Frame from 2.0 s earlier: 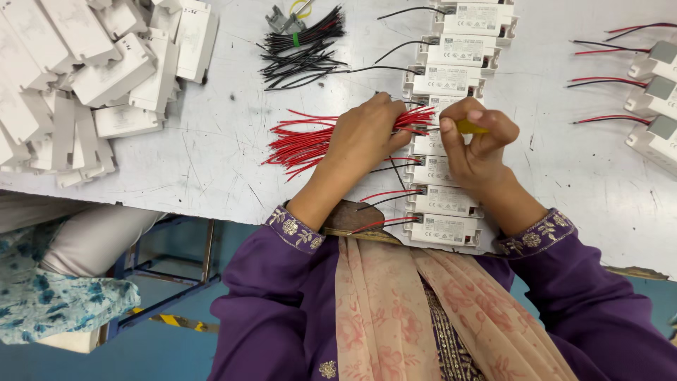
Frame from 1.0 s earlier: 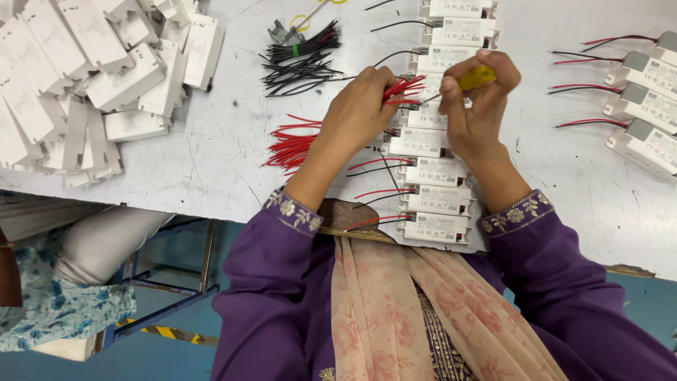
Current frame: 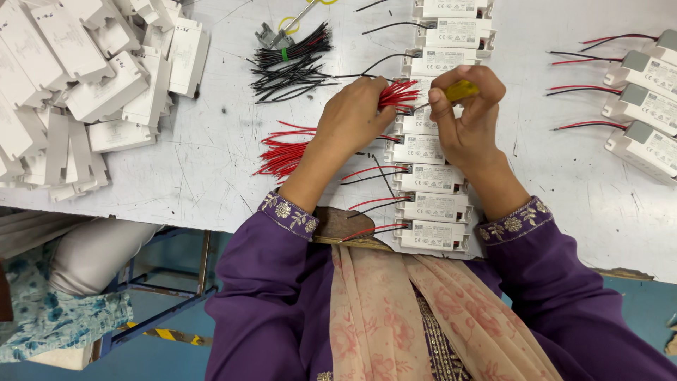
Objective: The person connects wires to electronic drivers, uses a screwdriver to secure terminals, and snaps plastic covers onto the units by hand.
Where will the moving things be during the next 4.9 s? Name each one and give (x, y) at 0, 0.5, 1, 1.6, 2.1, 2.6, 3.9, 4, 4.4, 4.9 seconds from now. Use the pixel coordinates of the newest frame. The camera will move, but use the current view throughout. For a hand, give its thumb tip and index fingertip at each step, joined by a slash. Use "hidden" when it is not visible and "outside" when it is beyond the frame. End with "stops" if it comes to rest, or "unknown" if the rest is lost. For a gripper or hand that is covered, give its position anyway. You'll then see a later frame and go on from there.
yellow-handled screwdriver: (451, 95) (444, 99) (478, 41) (454, 59) (451, 66) (448, 68) (480, 21) (480, 22) (474, 28) (476, 32)
small bunch of red wires: (396, 94) (399, 95) (376, 36) (388, 62) (391, 60) (399, 56) (390, 4) (399, 12) outside (401, 23)
left hand: (390, 108)/(380, 101) (396, 109)/(386, 99) (367, 53)/(365, 44) (383, 82)/(377, 67) (387, 77)/(380, 69) (394, 79)/(383, 70) (389, 17)/(383, 12) (396, 26)/(387, 12) (393, 11)/outside (399, 42)/(388, 38)
right hand: (433, 90)/(462, 70) (429, 93)/(454, 81) (463, 32)/(510, 9) (437, 52)/(469, 28) (437, 60)/(467, 40) (437, 62)/(460, 50) (462, 15)/outside (462, 15)/outside (459, 20)/outside (460, 23)/outside

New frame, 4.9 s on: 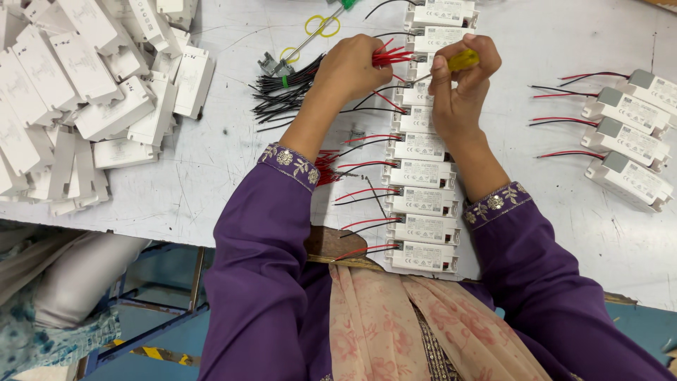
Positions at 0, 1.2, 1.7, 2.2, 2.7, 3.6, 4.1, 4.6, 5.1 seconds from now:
yellow-handled screwdriver: (451, 66) (444, 68) (444, 70) (471, 39) (478, 23) (475, 36) (472, 39) (520, 16) outside
small bunch of red wires: (387, 57) (391, 65) (377, 68) (354, 26) outside (412, 35) (414, 40) (374, 9) outside
left hand: (386, 73)/(376, 70) (392, 80)/(381, 80) (386, 74)/(377, 83) (361, 28)/(353, 22) (418, 17)/(405, 8) (407, 46)/(401, 41) (414, 55)/(406, 52) (373, 12)/(376, 20) (414, 10)/outside
right hand: (437, 58)/(466, 39) (433, 60)/(457, 47) (432, 64)/(460, 47) (458, 28)/(496, 9) (467, 16)/outside (465, 26)/(491, 12) (464, 29)/(490, 15) outside outside

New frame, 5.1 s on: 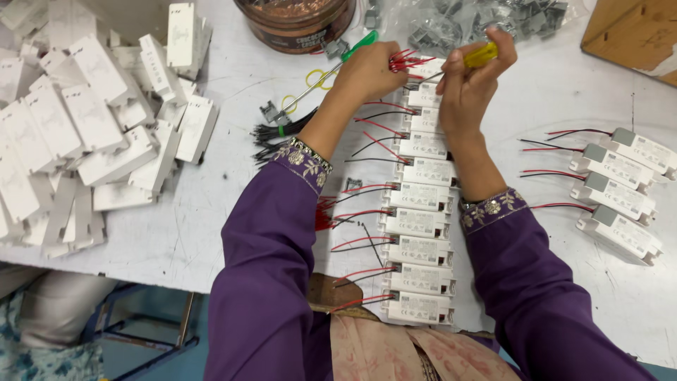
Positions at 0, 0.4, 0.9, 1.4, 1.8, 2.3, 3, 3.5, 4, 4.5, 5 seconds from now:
yellow-handled screwdriver: (467, 61) (462, 66) (459, 66) (445, 71) (431, 88) (474, 47) (469, 62) (461, 62) (454, 66) (478, 58) (482, 20)
small bunch of red wires: (403, 62) (391, 61) (388, 66) (380, 42) (332, 71) (368, 61) (398, 69) (400, 73) (407, 76) (387, 69) (381, 29)
left hand: (402, 76)/(396, 66) (388, 80)/(386, 75) (386, 83)/(393, 80) (392, 45)/(389, 55) (344, 75)/(344, 80) (390, 69)/(379, 70) (395, 83)/(391, 78) (398, 87)/(393, 80) (402, 90)/(402, 79) (392, 77)/(389, 87) (379, 37)/(380, 30)
right hand: (456, 52)/(487, 37) (451, 55)/(479, 41) (448, 57)/(475, 42) (416, 50)/(411, 58) (397, 70)/(396, 81) (514, 31)/(465, 43) (518, 40)/(467, 80) (509, 40)/(459, 73) (492, 47)/(449, 76) (529, 29)/(482, 46) (511, 11)/(488, 8)

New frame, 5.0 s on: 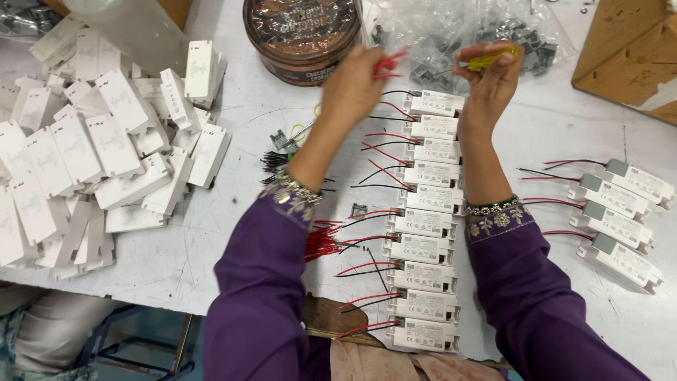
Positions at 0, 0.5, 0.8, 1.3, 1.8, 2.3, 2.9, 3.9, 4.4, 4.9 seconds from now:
yellow-handled screwdriver: (481, 62) (466, 73) (466, 72) (461, 76) (461, 75) (456, 76) (492, 55) (514, 214) (507, 208) (505, 206)
small bunch of red wires: (386, 66) (416, 73) (416, 74) (418, 75) (417, 75) (421, 76) (386, 66) (299, 211) hidden hidden
left hand: (384, 73)/(386, 67) (408, 84)/(407, 80) (404, 84)/(406, 80) (403, 85)/(405, 78) (403, 86)/(403, 80) (407, 88)/(405, 81) (390, 75)/(385, 83) (300, 220)/(293, 206) (314, 227)/(311, 201) unknown
right hand: (507, 57)/(486, 52) (475, 55)/(481, 48) (478, 55)/(482, 50) (478, 61)/(471, 51) (474, 61)/(469, 51) (460, 63)/(458, 62) (532, 47)/(515, 37) (505, 223)/(508, 215) (483, 217)/(492, 202) (479, 214)/(480, 200)

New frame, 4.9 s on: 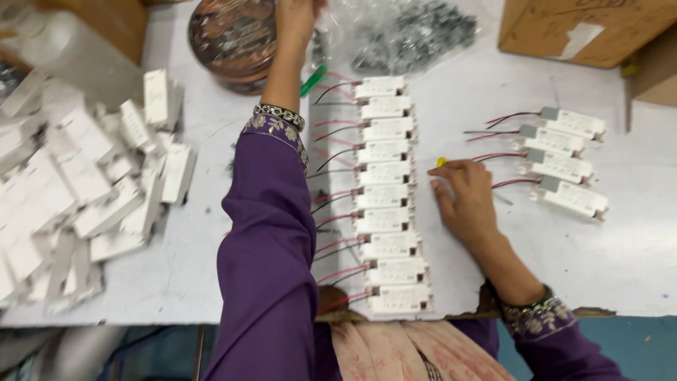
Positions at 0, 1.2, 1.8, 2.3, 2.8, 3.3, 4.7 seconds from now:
clear plastic bag of gray covers: (402, 36) (391, 13) (390, 12) (365, 16) (371, 34) hidden hidden
handful of gray plastic covers: hidden hidden (389, 34) outside (261, 46) (285, 170) (290, 193)
right hand: (433, 186)/(430, 173) (423, 180)/(424, 172) (420, 177)/(422, 169) (423, 180)/(424, 174) (425, 183)/(426, 177) (426, 192)/(425, 188) (423, 185)/(422, 185)

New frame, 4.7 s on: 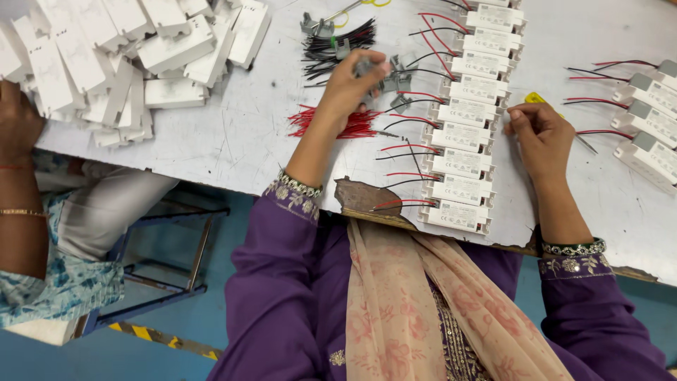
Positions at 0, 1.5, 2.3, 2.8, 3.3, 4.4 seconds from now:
handful of gray plastic covers: (379, 76) (388, 86) stops
gray plastic terminal cover: hidden (355, 163) (449, 197) (436, 208) (445, 199) (438, 204)
left hand: (386, 67)/(378, 58) (352, 172)/(365, 148) (440, 207)/(446, 182) (421, 225)/(425, 202) (418, 202)/(417, 193) (421, 208)/(419, 204)
right hand: (515, 112)/(512, 112) (513, 125)/(510, 128) (453, 203)/(456, 181) (443, 218)/(445, 197) (453, 211)/(448, 186) (442, 215)/(440, 203)

